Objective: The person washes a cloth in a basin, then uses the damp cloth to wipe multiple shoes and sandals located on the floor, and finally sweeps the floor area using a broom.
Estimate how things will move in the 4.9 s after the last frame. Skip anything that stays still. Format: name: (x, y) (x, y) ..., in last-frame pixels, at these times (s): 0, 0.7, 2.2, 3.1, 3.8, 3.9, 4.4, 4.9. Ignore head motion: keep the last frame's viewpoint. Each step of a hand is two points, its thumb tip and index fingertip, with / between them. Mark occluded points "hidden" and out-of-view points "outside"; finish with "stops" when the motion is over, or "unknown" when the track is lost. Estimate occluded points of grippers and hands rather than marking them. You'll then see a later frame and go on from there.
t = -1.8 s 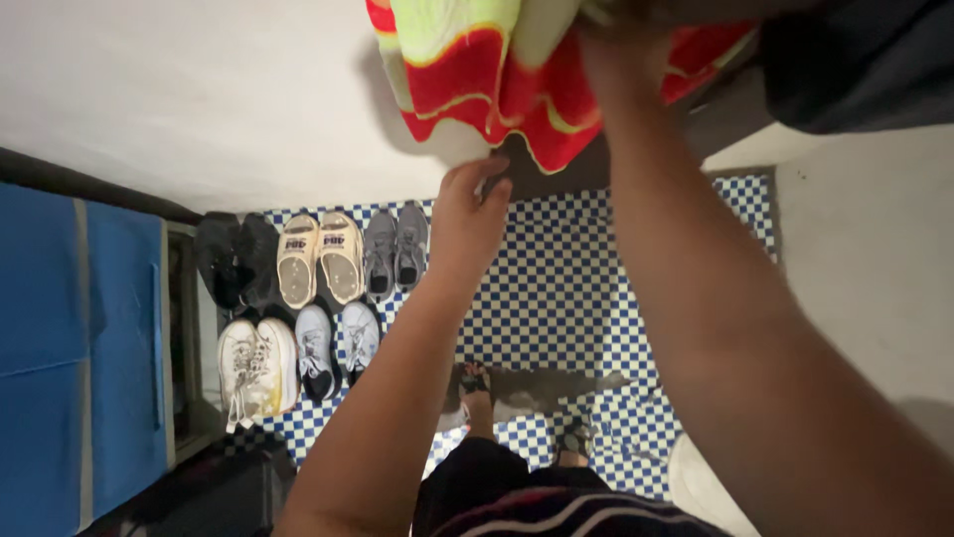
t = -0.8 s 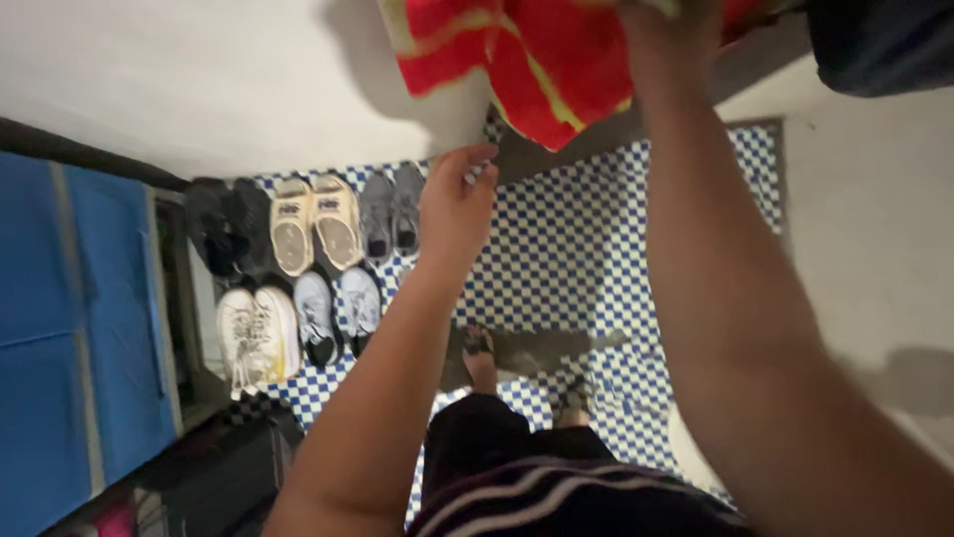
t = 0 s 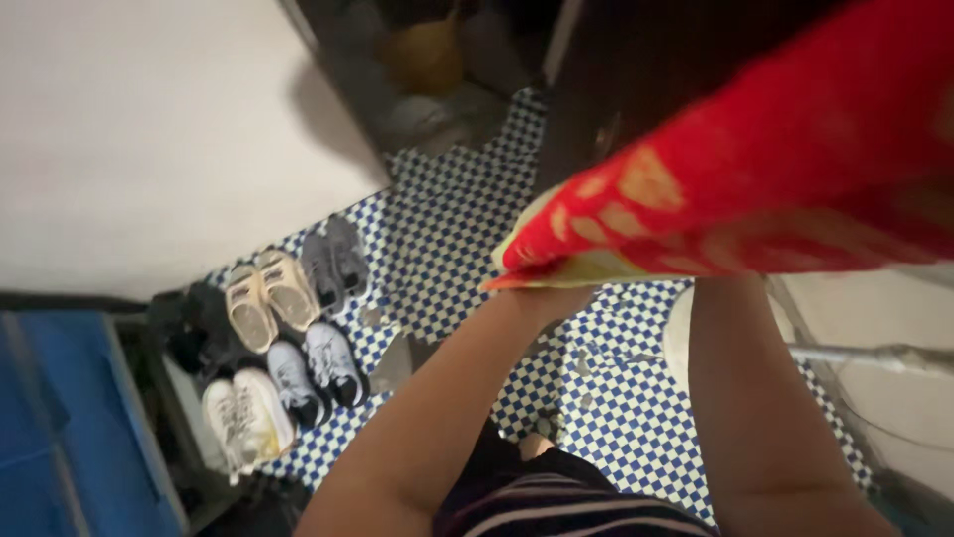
yellow straw broom: (429, 48) (429, 48) (429, 48) (465, 46) (463, 206) (489, 261) (498, 443) (489, 427)
dark brown door: (656, 75) (786, 120) (618, 13) stops
red and yellow floral blanket: (745, 186) (826, 299) stops
left hand: (612, 265)/(612, 221) (590, 284)/(594, 255) outside (441, 2)/outside (432, 197)/(403, 192) (435, 251)/(405, 249) (470, 432)/(446, 440) (466, 432)/(433, 441)
right hand: (691, 154)/(724, 119) (582, 328)/(580, 326) outside outside (535, 151)/(547, 164) (543, 197)/(558, 205) (553, 395)/(559, 391) (589, 384)/(583, 382)

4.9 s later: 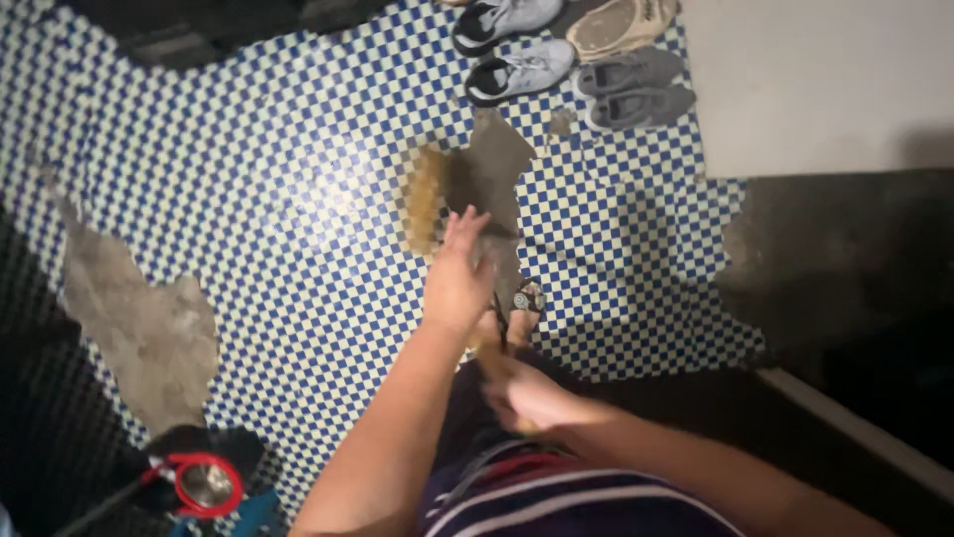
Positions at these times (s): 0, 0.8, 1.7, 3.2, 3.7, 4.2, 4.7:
yellow straw broom: (428, 239) (260, 251) (118, 189) (331, 203) (452, 260) (536, 307) (405, 222)
left hand: (488, 260)/(485, 219) (311, 240)/(291, 208) (129, 254)/(116, 226) (357, 289)/(363, 261) (395, 306)/(406, 280) (409, 302)/(423, 276) (496, 286)/(516, 260)
right hand: (492, 386)/(492, 377) (401, 387)/(395, 365) (243, 334)/(253, 302) (344, 338)/(351, 318) (431, 384)/(431, 374) (502, 395)/(505, 368) (422, 358)/(432, 328)

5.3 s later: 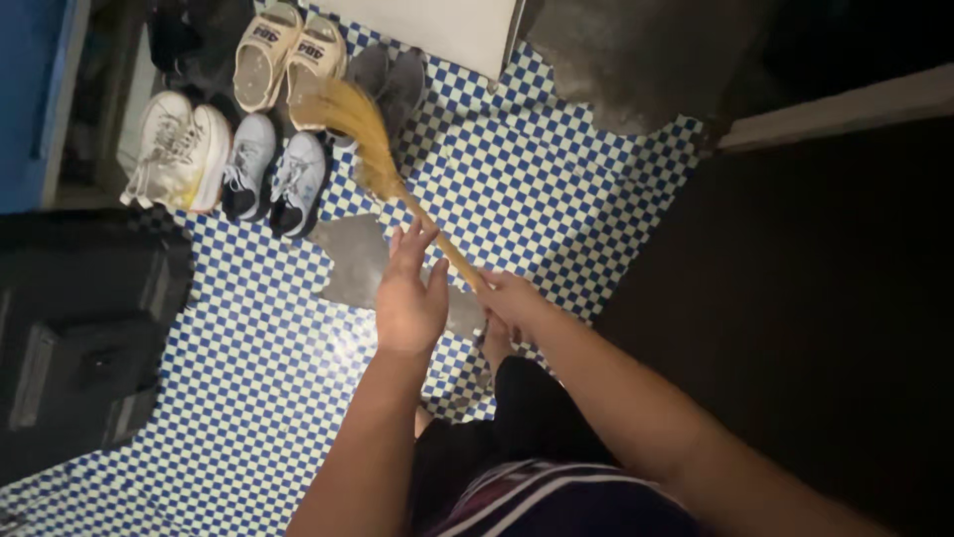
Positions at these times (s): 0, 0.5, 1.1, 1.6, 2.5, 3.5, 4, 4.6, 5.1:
yellow straw broom: (405, 197) (428, 188) (433, 174) (593, 102) (627, 48) (726, 77) outside outside outside
left hand: (442, 263)/(433, 229) (480, 219)/(476, 184) (514, 166)/(519, 128) (597, 112)/(606, 73) (709, 36)/(714, 1) outside outside outside outside
right hand: (483, 295)/(477, 275) (541, 317)/(536, 291) (560, 318)/(544, 287) (663, 168)/(653, 159) (744, 131)/(735, 123) (741, 92)/(728, 100) outside outside outside

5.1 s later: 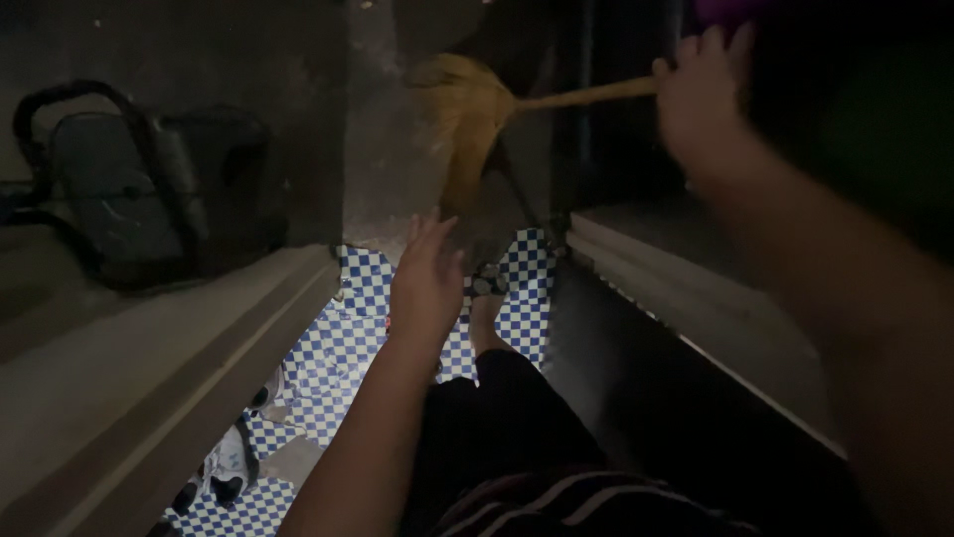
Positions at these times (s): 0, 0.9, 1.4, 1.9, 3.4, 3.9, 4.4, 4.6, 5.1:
dark brown door: (671, 410) (671, 410) (671, 410) (671, 410) outside outside outside outside outside
left hand: (459, 255)/(454, 222) (513, 316)/(524, 272) outside/(630, 526) outside outside outside outside outside outside
right hand: (683, 101)/(664, 68) (585, 305)/(626, 230) outside outside outside outside outside outside outside

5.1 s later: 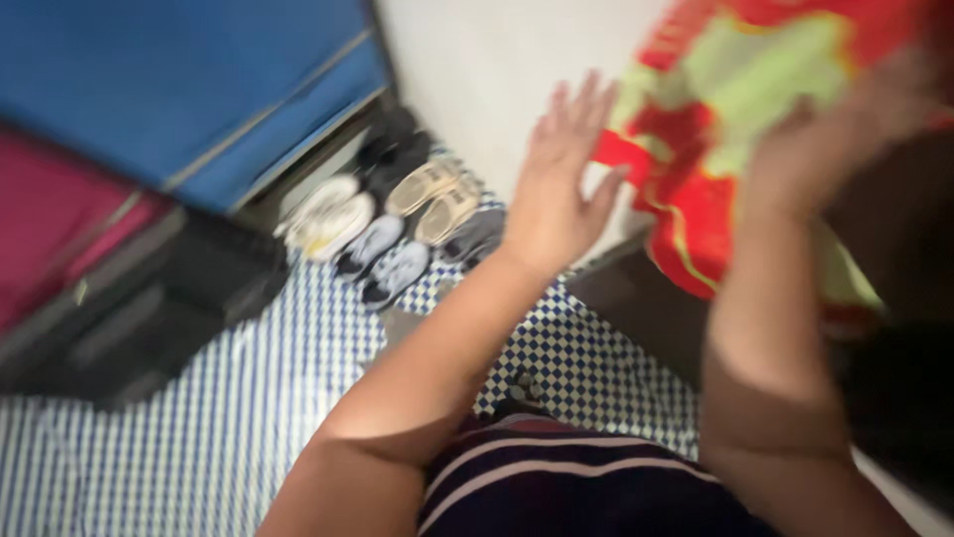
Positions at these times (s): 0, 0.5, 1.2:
red and yellow floral blanket: (738, 127) (701, 208) hidden
left hand: (621, 177)/(609, 85) (431, 238)/(361, 185) outside
right hand: (799, 104)/(886, 61) (566, 128)/(592, 72) outside

